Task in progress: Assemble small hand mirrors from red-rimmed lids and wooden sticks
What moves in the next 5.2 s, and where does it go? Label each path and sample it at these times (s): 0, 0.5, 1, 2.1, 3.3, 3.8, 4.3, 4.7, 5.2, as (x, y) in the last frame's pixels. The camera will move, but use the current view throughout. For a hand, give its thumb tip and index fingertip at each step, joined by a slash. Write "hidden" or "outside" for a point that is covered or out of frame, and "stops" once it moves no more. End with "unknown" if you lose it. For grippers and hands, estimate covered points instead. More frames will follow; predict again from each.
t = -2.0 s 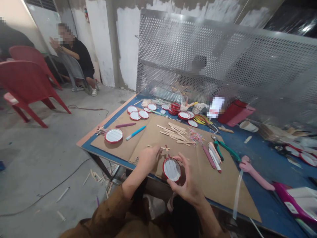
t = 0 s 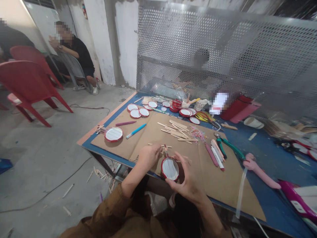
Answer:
red-rimmed lid with wooden stick handle: (170, 169) (170, 169) (171, 167) (114, 132) stops
wooden stick handle with crosspiece: hidden hidden hidden hidden (163, 148) (169, 141) (175, 135) (188, 142) (188, 142)
right hand: (169, 176)/(174, 153) (169, 176)/(174, 153) (170, 175)/(176, 153) (117, 140)/(107, 119) (166, 150)/(165, 152) (172, 132)/(169, 132) (177, 134)/(174, 134) (192, 122)/(195, 123) (190, 118)/(193, 117)

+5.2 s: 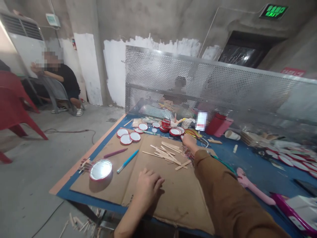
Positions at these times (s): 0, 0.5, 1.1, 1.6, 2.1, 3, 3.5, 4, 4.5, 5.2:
red-rimmed white lid: (184, 138) (165, 179) (167, 185) (168, 192) (168, 195) (172, 200) (169, 196) (169, 194) (173, 202) (171, 205)
thin rubber band: hidden hidden hidden (193, 165) (167, 179) (173, 199) (167, 199) (170, 198) (169, 200) (167, 202)
left hand: (161, 178)/(160, 185) (162, 174)/(161, 171) (164, 178)/(162, 177) (165, 181)/(165, 181) (167, 184)/(165, 178) (166, 187)/(166, 189) (164, 184)/(162, 185) (164, 184)/(161, 184) (170, 193)/(168, 187) (166, 190)/(165, 189)
right hand: (180, 138)/(183, 136) (163, 189)/(163, 192) (192, 165)/(191, 167) (191, 163)/(193, 170) unknown

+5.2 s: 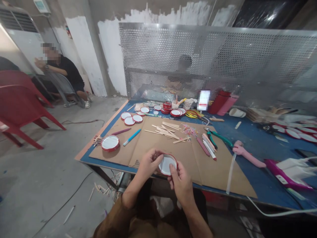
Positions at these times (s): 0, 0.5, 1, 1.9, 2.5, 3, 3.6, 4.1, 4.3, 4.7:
thin rubber band: hidden hidden hidden (166, 150) (168, 148) (163, 151) (165, 156) (168, 160) (165, 163) (160, 163)
left hand: (164, 155)/(163, 156) (165, 154)/(164, 153) (164, 154)/(164, 155) (166, 156)/(166, 149) (167, 155)/(165, 147) (165, 153)/(161, 154) (164, 154)/(163, 155) (162, 155)/(164, 156) (161, 155)/(163, 155) (159, 153)/(160, 154)
right hand: (170, 163)/(168, 166) (171, 161)/(170, 163) (187, 145)/(184, 146) (167, 149)/(167, 152) (170, 146)/(171, 149) (166, 149)/(168, 152) (170, 159)/(167, 162) (177, 167)/(173, 168) (170, 174)/(166, 175) (161, 177)/(157, 179)

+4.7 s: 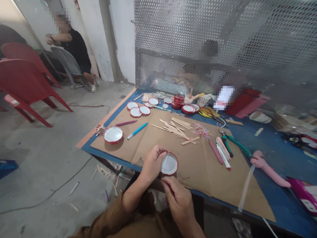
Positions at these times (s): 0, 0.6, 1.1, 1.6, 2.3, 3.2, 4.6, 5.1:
red-rimmed white lid: (169, 164) (169, 163) (169, 162) (165, 161) (169, 160) (171, 157) (163, 151) (168, 170)
thin rubber band: (166, 165) (166, 163) (171, 158) (168, 154) hidden (168, 160) hidden (172, 157)
left hand: (165, 153)/(167, 154) (164, 152)/(166, 153) (166, 154)/(167, 152) (166, 159)/(168, 152) (168, 156)/(167, 148) (166, 152)/(164, 153) (165, 154)/(161, 143) (172, 160)/(173, 149)
right hand: (166, 181)/(160, 181) (169, 185)/(161, 184) (177, 165)/(172, 164) (169, 157)/(166, 157) (172, 157)/(170, 158) (171, 169)/(169, 171) (179, 152)/(178, 155) (178, 156)/(177, 158)

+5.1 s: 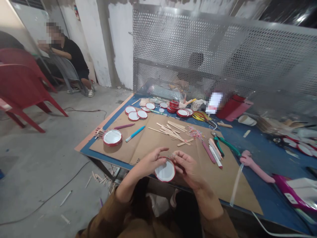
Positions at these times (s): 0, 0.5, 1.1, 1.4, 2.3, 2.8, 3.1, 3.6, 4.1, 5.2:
red-rimmed white lid: (165, 170) (165, 170) (165, 166) (165, 165) (164, 165) (163, 163) (163, 164) (164, 165) (164, 165) (159, 159)
thin rubber band: (168, 157) (167, 157) (168, 165) (165, 166) (166, 161) hidden hidden hidden hidden hidden
left hand: (168, 160)/(169, 150) (169, 159)/(164, 160) (164, 156)/(163, 158) (162, 155)/(162, 156) (163, 156)/(163, 157) (162, 161)/(163, 158) (162, 160)/(163, 157) (165, 159)/(163, 158) (164, 159)/(166, 159) (159, 150)/(154, 149)
right hand: (174, 155)/(173, 158) (172, 153)/(171, 157) (175, 171)/(171, 174) (170, 178)/(166, 181) (170, 163)/(168, 164) (166, 160)/(164, 164) (168, 159)/(166, 164) (171, 157)/(170, 163) (169, 159)/(168, 165) (171, 158)/(169, 163)

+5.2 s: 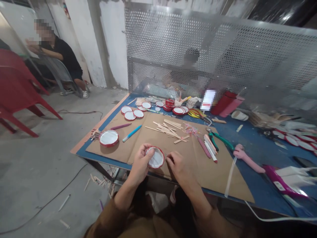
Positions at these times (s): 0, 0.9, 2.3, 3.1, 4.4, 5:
red-rimmed white lid: (156, 157) (160, 166) (160, 171) (159, 170) (162, 167) (163, 165)
left hand: (155, 148)/(151, 147) (164, 158)/(162, 156) (166, 163)/(163, 163) (167, 164)/(164, 160) (166, 158)/(162, 159) (163, 156)/(161, 158)
right hand: (168, 156)/(167, 161) (171, 154)/(171, 157) (166, 158)/(166, 161) (166, 159)/(166, 164) (170, 168)/(167, 172) (171, 170)/(169, 174)

